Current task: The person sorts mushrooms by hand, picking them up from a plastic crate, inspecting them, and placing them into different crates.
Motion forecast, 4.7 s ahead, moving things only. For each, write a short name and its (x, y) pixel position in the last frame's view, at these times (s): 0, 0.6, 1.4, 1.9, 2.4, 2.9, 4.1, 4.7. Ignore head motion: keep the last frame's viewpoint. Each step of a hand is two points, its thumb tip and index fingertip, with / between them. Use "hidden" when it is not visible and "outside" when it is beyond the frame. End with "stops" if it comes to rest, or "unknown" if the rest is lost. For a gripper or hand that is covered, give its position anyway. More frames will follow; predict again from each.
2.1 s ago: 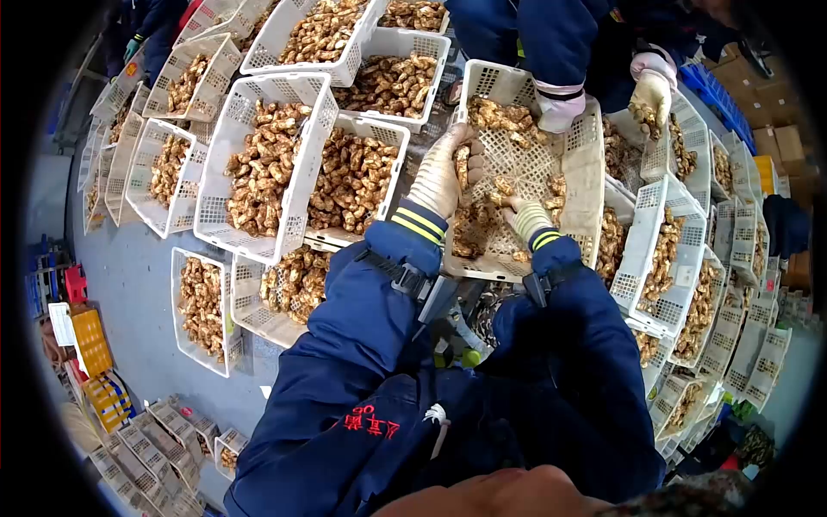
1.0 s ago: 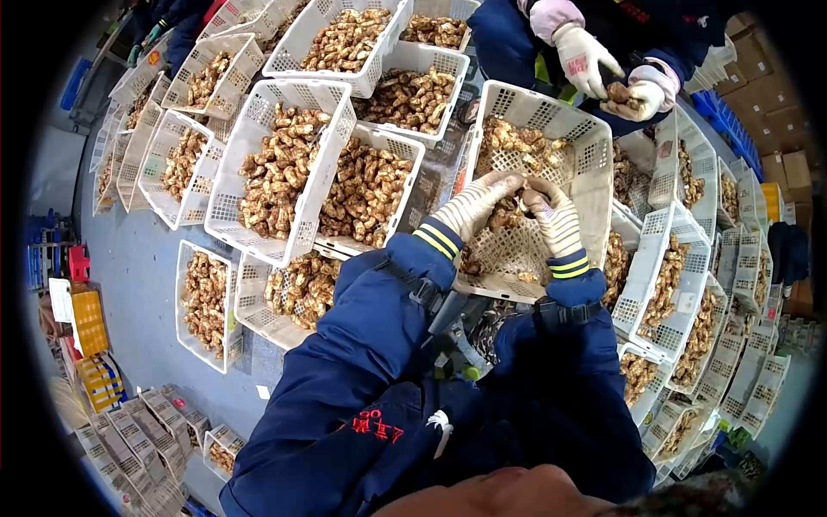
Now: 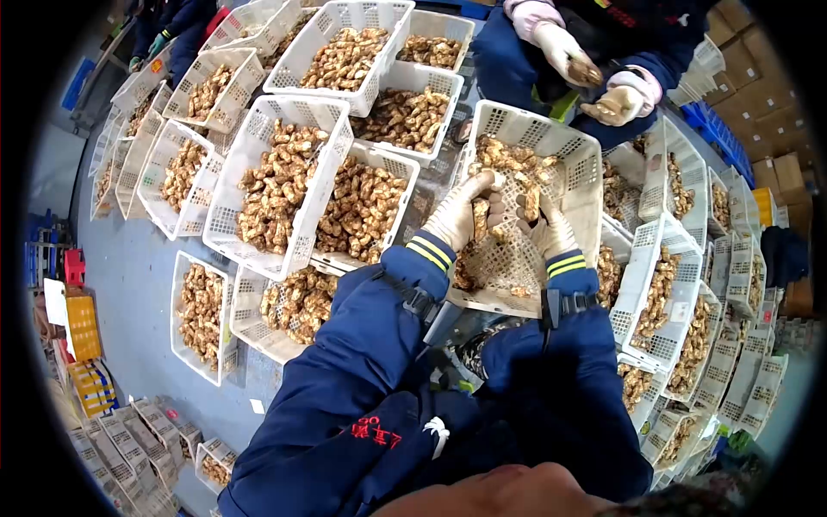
long brown mushroom: (481, 218) (501, 239) (504, 239) (502, 237) (493, 240) (492, 232) (497, 237) (489, 226)
brown mushroom with pale cap: (495, 181) (520, 219) (523, 220) (517, 211) (511, 215) (510, 198) hidden hidden
thick tan and white mushroom: (531, 203) (549, 194) (534, 202) (537, 202) (526, 210) (524, 206) (529, 207) (512, 187)
left hand: (486, 172)/(495, 184) (516, 207)/(527, 201) (512, 186)/(528, 194) (510, 182)/(526, 188) (508, 194)/(516, 204) (501, 195)/(506, 197) (516, 203)/(518, 199) (501, 193)/(503, 184)
right hand: (547, 196)/(530, 188) (548, 204)/(560, 183) (547, 211)/(552, 189) (538, 220)/(561, 186) (525, 215)/(528, 200) (527, 217)/(532, 193) (539, 209)/(532, 200) (536, 208)/(538, 198)

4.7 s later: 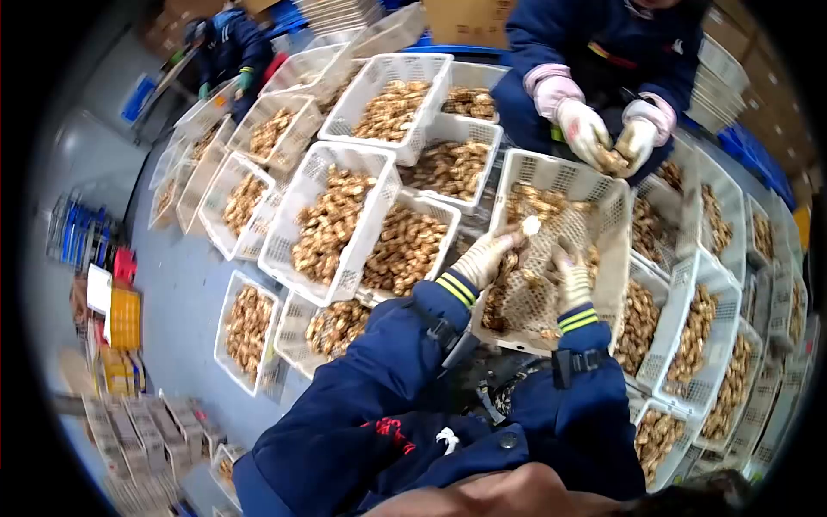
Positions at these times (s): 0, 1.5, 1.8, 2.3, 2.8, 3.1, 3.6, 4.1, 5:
long brown mushroom: (507, 265) hidden (517, 272) (516, 271) (495, 251) hidden hidden hidden hidden
thick tan and white mushroom: (527, 229) (545, 246) (543, 243) (544, 248) (547, 232) (528, 252) (531, 244) (534, 235) (552, 235)
left hand: (516, 234)/(520, 226) (540, 249)/(539, 244) (532, 232)/(539, 251) (533, 235)/(539, 250) (474, 207)/(506, 214) (493, 212)/(529, 217) (489, 210)/(506, 205) (515, 215)/(525, 218) (535, 233)/(542, 221)
right hand: (554, 248)/(560, 239) (573, 241)/(554, 233) (568, 242)/(557, 232) (561, 242)/(549, 236) (560, 237)/(561, 230) (541, 235)/(530, 226) (521, 253)/(529, 239) (537, 249)/(549, 235) (577, 237)/(547, 247)

